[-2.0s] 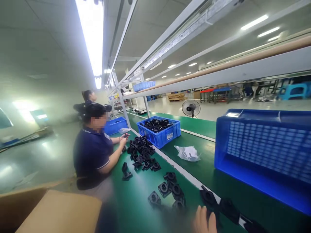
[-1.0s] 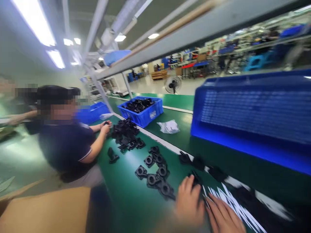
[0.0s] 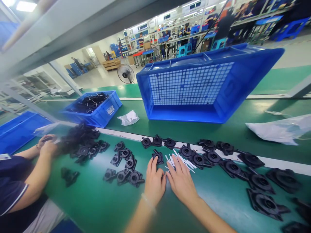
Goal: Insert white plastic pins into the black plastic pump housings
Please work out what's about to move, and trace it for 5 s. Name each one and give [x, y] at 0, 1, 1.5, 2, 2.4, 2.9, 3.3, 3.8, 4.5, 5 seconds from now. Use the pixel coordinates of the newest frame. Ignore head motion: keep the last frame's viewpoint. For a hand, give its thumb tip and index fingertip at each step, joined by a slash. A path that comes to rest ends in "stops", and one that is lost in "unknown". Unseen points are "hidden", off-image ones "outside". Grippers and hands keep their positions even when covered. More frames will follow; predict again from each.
black plastic pump housing: [157, 157] [156, 164] [156, 167] [141, 160] [136, 160] [143, 162] [139, 160] [155, 167] [163, 172] [163, 173]
white plastic pin: hidden hidden hidden hidden [155, 192] [148, 173] [161, 151] [162, 178] [167, 175] [166, 175]
left hand: [162, 174]/[164, 177] [156, 169]/[157, 161] [154, 165]/[155, 164] [136, 159]/[139, 158] [130, 161]/[134, 158] [138, 161]/[141, 160] [133, 160]/[138, 157] [150, 162]/[154, 164] [157, 165]/[159, 170] [158, 166]/[160, 171]
right hand: [169, 172]/[167, 163] [170, 177]/[168, 177] [170, 171]/[166, 166] [155, 163]/[152, 163] [159, 193]/[157, 196] [151, 175]/[149, 177] [160, 156]/[158, 158] [166, 181]/[163, 182] [170, 176]/[167, 177] [169, 177]/[166, 174]

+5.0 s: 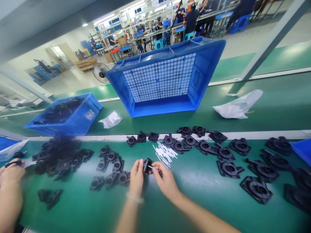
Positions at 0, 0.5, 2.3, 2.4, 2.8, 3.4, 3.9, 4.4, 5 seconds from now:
black plastic pump housing: [147, 166] [147, 167] [136, 168] [131, 169] [140, 164] [146, 168] [146, 170] [148, 167] [144, 170]
white plastic pin: [151, 167] [151, 168] [143, 166] [137, 164] hidden hidden hidden hidden hidden
left hand: [143, 161]/[146, 165] [143, 161]/[146, 165] [130, 164]/[137, 160] [127, 167]/[128, 160] [143, 161]/[139, 156] [131, 162]/[139, 158] [125, 162]/[131, 159] [127, 162]/[132, 159] [129, 161]/[131, 159]

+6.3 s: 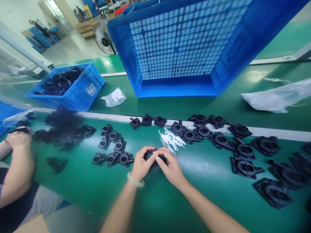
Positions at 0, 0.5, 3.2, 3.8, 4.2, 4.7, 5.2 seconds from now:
black plastic pump housing: [152, 159] [154, 164] hidden hidden hidden hidden hidden
right hand: [156, 157]/[154, 155] [160, 154]/[154, 158] [177, 158]/[173, 159] [162, 133]/[160, 131] [154, 133]/[153, 134] [163, 119]/[159, 118] [158, 120]/[157, 118]

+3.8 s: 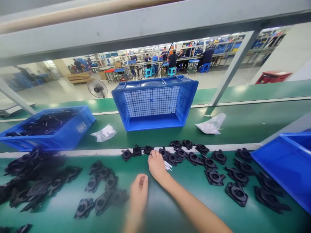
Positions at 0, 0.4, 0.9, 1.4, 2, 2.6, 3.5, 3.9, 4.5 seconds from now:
black plastic pump housing: [148, 150] [148, 150] [148, 150] [145, 148] [132, 177] [143, 177] [152, 184] stops
white plastic pin: hidden hidden hidden hidden hidden [152, 173] [158, 185] stops
left hand: [148, 176]/[148, 178] [145, 175]/[146, 178] [144, 175]/[146, 178] [142, 173]/[144, 176] [128, 172]/[130, 170] [137, 174]/[140, 170] [149, 178]/[154, 173] [152, 181]/[152, 172] [154, 184]/[153, 173]
right hand: [151, 159]/[149, 159] [145, 161]/[144, 163] [150, 147]/[147, 147] [146, 148]/[145, 147] [150, 157]/[147, 159] [158, 175]/[156, 176] [161, 185]/[158, 185] stops

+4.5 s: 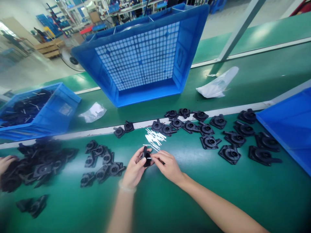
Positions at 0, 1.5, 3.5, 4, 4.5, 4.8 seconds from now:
black plastic pump housing: [146, 157] [145, 159] outside hidden hidden hidden
white plastic pin: [150, 158] hidden outside hidden hidden hidden
right hand: [154, 158]/[150, 159] [152, 165]/[150, 153] outside [220, 146]/[213, 139] [174, 164]/[167, 156] [173, 164]/[166, 153]

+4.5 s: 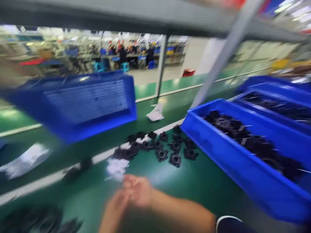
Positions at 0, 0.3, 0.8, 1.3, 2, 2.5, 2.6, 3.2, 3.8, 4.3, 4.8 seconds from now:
right hand: [132, 186]/[125, 181] [133, 187]/[125, 178] [132, 190]/[124, 179] [132, 190]/[124, 180] [132, 190]/[124, 180] [131, 193]/[123, 183] [131, 193]/[123, 183] [130, 184]/[123, 181] stops

